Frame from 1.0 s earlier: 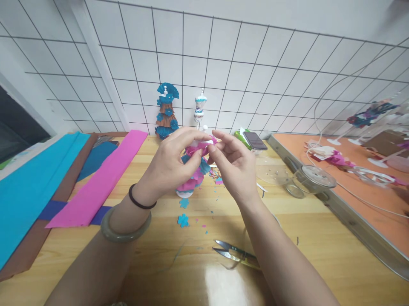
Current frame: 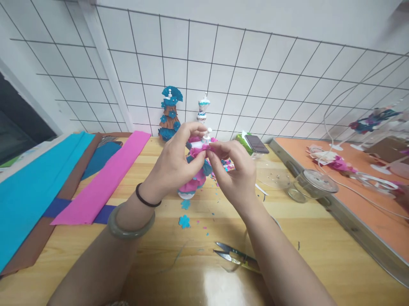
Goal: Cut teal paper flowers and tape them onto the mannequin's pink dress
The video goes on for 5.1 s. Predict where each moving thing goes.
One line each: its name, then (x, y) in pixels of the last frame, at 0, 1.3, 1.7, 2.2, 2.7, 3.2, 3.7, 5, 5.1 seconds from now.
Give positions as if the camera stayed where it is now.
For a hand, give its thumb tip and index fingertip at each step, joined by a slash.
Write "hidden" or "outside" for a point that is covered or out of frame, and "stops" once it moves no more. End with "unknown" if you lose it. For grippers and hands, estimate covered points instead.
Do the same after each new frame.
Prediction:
left hand: (202, 152)/(208, 131) (207, 152)/(213, 120) (206, 153)/(212, 119) (208, 153)/(214, 118) (216, 156)/(216, 113) stops
right hand: (213, 155)/(207, 151) (216, 145)/(214, 149) (221, 143)/(217, 149) (213, 152)/(209, 151) (209, 153)/(216, 152) (207, 155)/(219, 153) (211, 156)/(220, 155) (212, 154)/(216, 154) (212, 155)/(216, 154)

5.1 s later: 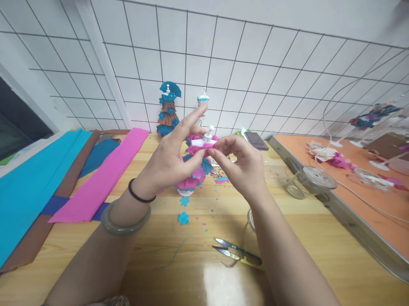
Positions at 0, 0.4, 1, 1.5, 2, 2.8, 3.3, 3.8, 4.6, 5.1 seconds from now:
mini mannequin in pink and teal paper dress: (196, 167) (195, 167) (189, 163) (185, 163) stops
small teal paper flower: (185, 201) (185, 201) (185, 201) (185, 201) (194, 196) (220, 181) (217, 175) (214, 170) (218, 170) (211, 171)
left hand: (212, 154)/(213, 106) (210, 153)/(212, 108) (197, 142)/(194, 104) (196, 138)/(188, 101) (191, 133)/(174, 87) (230, 167)/(239, 149) (223, 166)/(226, 138) (220, 155)/(219, 131) (218, 166)/(212, 116) (215, 162)/(207, 116)
right hand: (210, 151)/(215, 150) (215, 148)/(214, 148) (217, 144)/(217, 145) (195, 206)/(193, 210) unknown

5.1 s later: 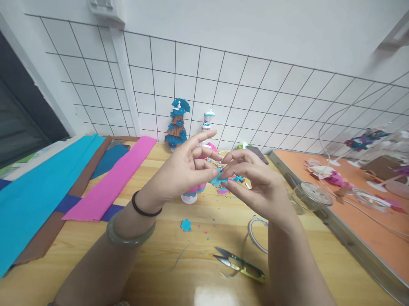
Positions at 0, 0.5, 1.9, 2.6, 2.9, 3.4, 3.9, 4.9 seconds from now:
small teal paper flower: (218, 179) (208, 169) (209, 161) (207, 160) (207, 160) (204, 157) (202, 154) (192, 155)
left hand: (222, 172)/(216, 133) (202, 151)/(198, 128) (215, 164)/(215, 134) (214, 164)/(213, 132) (214, 165)/(214, 134) (210, 161)/(207, 130) (207, 162)/(206, 130) (206, 145)/(209, 147)
right hand: (225, 181)/(222, 181) (213, 170)/(213, 169) (215, 161)/(218, 160) (212, 161)/(220, 154) (213, 161)/(220, 154) (214, 162)/(220, 154) (212, 161)/(209, 153) (208, 167)/(212, 148)

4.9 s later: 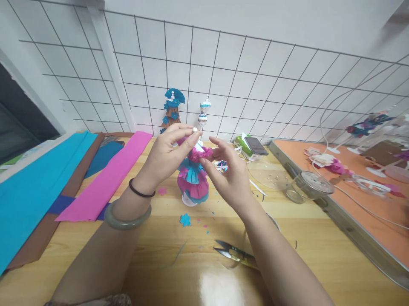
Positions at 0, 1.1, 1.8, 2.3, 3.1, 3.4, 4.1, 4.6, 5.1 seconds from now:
left hand: (201, 136)/(205, 139) (212, 162)/(214, 135) (202, 147)/(211, 135) (203, 146)/(212, 135) (200, 143)/(213, 140) (201, 142)/(214, 138) (205, 145)/(210, 146) (204, 143)/(208, 142) (205, 144)/(209, 142)
right hand: (204, 161)/(208, 139) (205, 165)/(205, 142) (208, 162)/(209, 162) (203, 165)/(207, 165) (207, 165)/(210, 162) (204, 167)/(207, 164) (202, 167)/(210, 165) (209, 169)/(208, 169) (206, 169)/(204, 171)

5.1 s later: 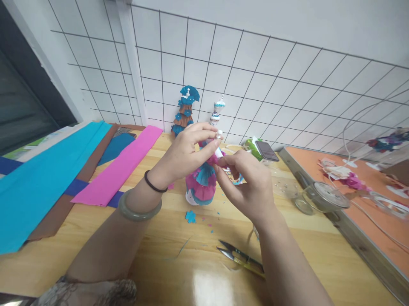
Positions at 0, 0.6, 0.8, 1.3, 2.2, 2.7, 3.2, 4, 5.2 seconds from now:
left hand: (222, 143)/(226, 142) (225, 146)/(229, 146) (224, 143)/(227, 145) (223, 143)/(228, 144) (232, 152)/(239, 149) (227, 168)/(237, 141) (228, 159)/(232, 137) stops
right hand: (220, 168)/(219, 171) (218, 167)/(218, 170) (218, 171)/(221, 164) (227, 173)/(222, 166) (226, 165)/(229, 160) (230, 162)/(230, 156) (231, 163)/(233, 165) (229, 165)/(231, 166) (227, 165)/(229, 167)

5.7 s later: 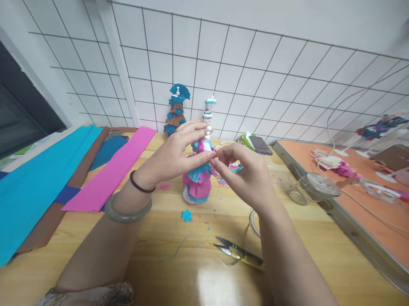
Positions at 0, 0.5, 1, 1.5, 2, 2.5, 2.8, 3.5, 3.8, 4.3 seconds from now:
thin roll of white tape: (263, 225) (263, 225) (263, 225) (263, 225) (268, 227) (267, 227) (268, 227) (275, 224) (290, 221) (286, 223)
left hand: (218, 157)/(220, 134) (214, 154)/(216, 135) (210, 151)/(213, 136) (206, 141)/(211, 137) (195, 128)/(204, 135) (194, 126)/(203, 131) (193, 124)/(204, 123) (230, 167)/(230, 162) (287, 225)/(270, 216) (248, 239)/(250, 242)
right hand: (215, 161)/(216, 160) (233, 151)/(233, 155) (250, 153)/(257, 178) (265, 220)/(271, 238) (259, 240)/(257, 236) (259, 236)/(257, 235) (258, 236)/(257, 235) (266, 233)/(266, 235) (272, 231)/(270, 230) (268, 224)/(267, 227)

